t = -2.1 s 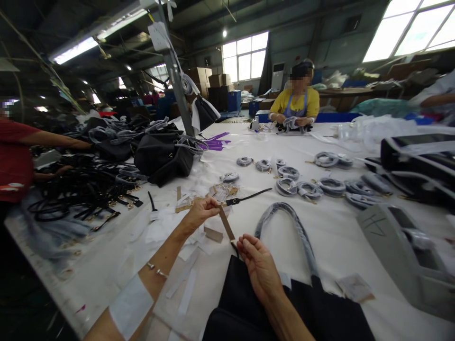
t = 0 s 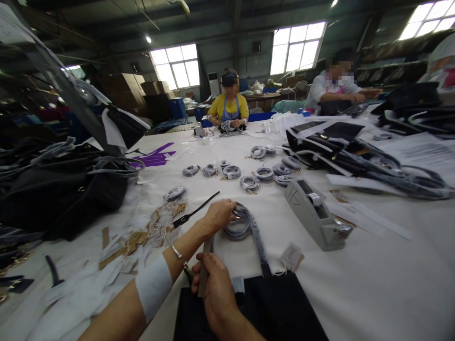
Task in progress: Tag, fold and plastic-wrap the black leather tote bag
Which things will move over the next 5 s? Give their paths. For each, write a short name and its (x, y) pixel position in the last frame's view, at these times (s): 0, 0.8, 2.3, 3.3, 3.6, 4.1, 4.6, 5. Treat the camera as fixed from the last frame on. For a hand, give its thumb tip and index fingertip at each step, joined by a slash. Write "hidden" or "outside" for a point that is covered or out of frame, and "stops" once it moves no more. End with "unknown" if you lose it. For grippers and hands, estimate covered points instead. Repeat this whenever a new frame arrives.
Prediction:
black leather tote bag: (259, 313) (259, 313) (247, 333) (235, 336) (238, 331) (238, 332) outside (232, 339)
brown cardboard strip: (205, 265) (204, 272) (230, 247) hidden hidden hidden hidden hidden
coiled plastic-wrapped strap: (237, 223) (236, 219) (230, 221) (221, 235) (227, 230) (230, 231) (230, 249) (223, 254)
left hand: (235, 220)/(235, 215) (229, 212)/(233, 206) (220, 214)/(228, 205) (220, 219)/(220, 229) (222, 209)/(223, 213) (229, 207)/(228, 209) unknown
right hand: (206, 251)/(199, 258) (205, 251)/(197, 258) (225, 232)/(225, 231) (218, 233)/(219, 237) (222, 231)/(222, 229) (221, 247)/(217, 235) (229, 241)/(230, 239) (221, 242)/(216, 246)

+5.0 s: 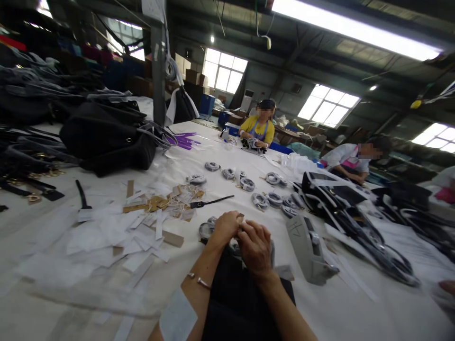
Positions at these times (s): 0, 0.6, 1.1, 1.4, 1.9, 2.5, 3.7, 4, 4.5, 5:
black leather tote bag: (240, 303) (245, 304) (252, 317) (254, 313) (249, 303) (249, 304) (249, 299) (249, 300) (248, 296) (247, 295)
coiled plastic-wrapped strap: (240, 243) (240, 244) (245, 248) (243, 242) (236, 235) (238, 238) (240, 233) (240, 234) (242, 235) (240, 238)
left hand: (240, 218)/(240, 222) (242, 222)/(242, 227) (242, 229)/(243, 230) (242, 226)/(242, 227) (237, 215)/(236, 218) (241, 231)/(242, 221) (241, 224)/(246, 216) (240, 225)/(247, 218) (241, 217)/(244, 222) (242, 219)/(243, 221)
right hand: (243, 233)/(237, 234) (246, 227)/(246, 231) (255, 240)/(254, 235) (251, 248)/(252, 242) (242, 232)/(239, 230) (241, 225)/(241, 226) (244, 234)/(238, 234) (244, 229)/(241, 230) (246, 223)/(243, 226) (246, 226)/(242, 226)

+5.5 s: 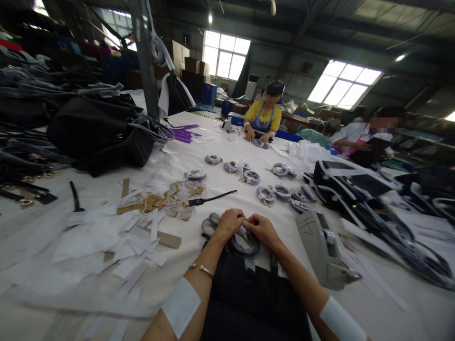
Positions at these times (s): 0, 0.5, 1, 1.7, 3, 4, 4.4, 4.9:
black leather tote bag: (252, 308) (253, 307) (255, 308) (253, 313) (251, 315) (253, 323) (248, 324) (249, 324)
left hand: (242, 219)/(246, 221) (247, 228)/(245, 221) (242, 230)/(246, 226) (241, 228)/(242, 225) (240, 226)/(243, 225) (244, 225)/(246, 224) stops
right hand: (243, 224)/(248, 226) (243, 227)/(246, 226) (241, 223)/(248, 226) (244, 225)/(243, 229) (354, 259)/(351, 265) unknown

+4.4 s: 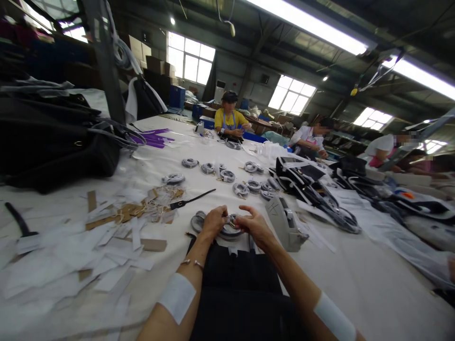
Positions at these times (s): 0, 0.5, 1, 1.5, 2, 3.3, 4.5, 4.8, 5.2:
black leather tote bag: (236, 296) (237, 296) (237, 295) (241, 295) (244, 304) (235, 328) (235, 326) (237, 329) (244, 340)
coiled plastic-wrapped strap: (230, 227) (230, 229) (230, 227) (232, 227) (231, 225) (243, 225) stops
left hand: (225, 218)/(227, 216) (226, 218)/(228, 216) (225, 218)/(230, 213) (227, 218)/(230, 214) (223, 217)/(228, 213) (228, 234)/(227, 234) (196, 281)/(183, 280) (195, 282)/(179, 283) (195, 282)/(180, 285)
right hand: (237, 216)/(241, 209) (229, 210)/(230, 212) (228, 211)/(229, 213) (227, 214)/(228, 213) (222, 214)/(226, 210) (234, 309)/(232, 279) (296, 305)/(288, 301) (305, 310)/(298, 325) (314, 321)/outside

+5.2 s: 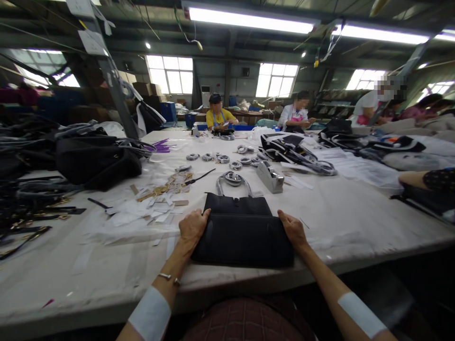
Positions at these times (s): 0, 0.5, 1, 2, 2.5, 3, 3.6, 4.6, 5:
black leather tote bag: (242, 230) (241, 231) (240, 232) (239, 230) (239, 229) (242, 212) (239, 207) (239, 210) (236, 207)
left hand: (208, 210)/(201, 217) (206, 211)/(200, 217) (207, 211)/(200, 216) (204, 216)/(209, 216) (192, 244)/(208, 221) (207, 206)/(206, 212) (211, 195)/(205, 198) (223, 208)/(223, 197) (233, 230)/(240, 208)
right hand: (279, 211)/(284, 226) (278, 212)/(279, 228) (278, 215)/(281, 228) (268, 212)/(272, 209) (295, 242)/(273, 225) (276, 214)/(273, 215) (262, 195)/(271, 210) (229, 205)/(227, 197) (233, 200)/(228, 195)

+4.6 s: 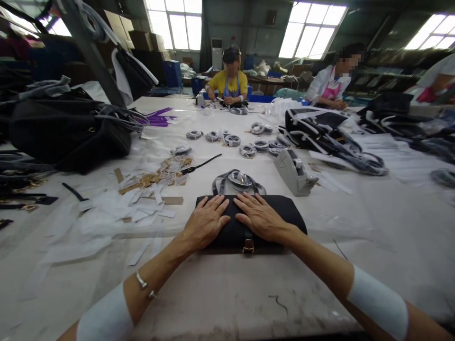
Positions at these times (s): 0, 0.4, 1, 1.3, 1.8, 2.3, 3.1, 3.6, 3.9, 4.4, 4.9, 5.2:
translucent plastic wrap band: hidden hidden (343, 251) (329, 232) (356, 233) (296, 243) (269, 254) (259, 261) (258, 256) (253, 247) (253, 239) (250, 237)
left hand: (227, 218)/(229, 201) (239, 251)/(252, 224) (235, 240)/(252, 222) (233, 240)/(252, 222) (235, 241)/(253, 223) (237, 242)/(251, 222) (235, 250)/(238, 224) (214, 224)/(219, 224) (210, 227)/(218, 225) (201, 222)/(204, 229) (208, 219)/(202, 226) (203, 215)/(204, 217)
right hand: (236, 216)/(233, 200) (241, 209)/(235, 199) (320, 230)/(318, 230) (310, 212)/(308, 213) (351, 218)/(344, 214) (262, 234)/(254, 219) (235, 247)/(238, 221) (235, 242)/(245, 213) (240, 246)/(244, 221) (228, 253)/(224, 226) (220, 249)/(219, 223) (215, 255)/(215, 224)

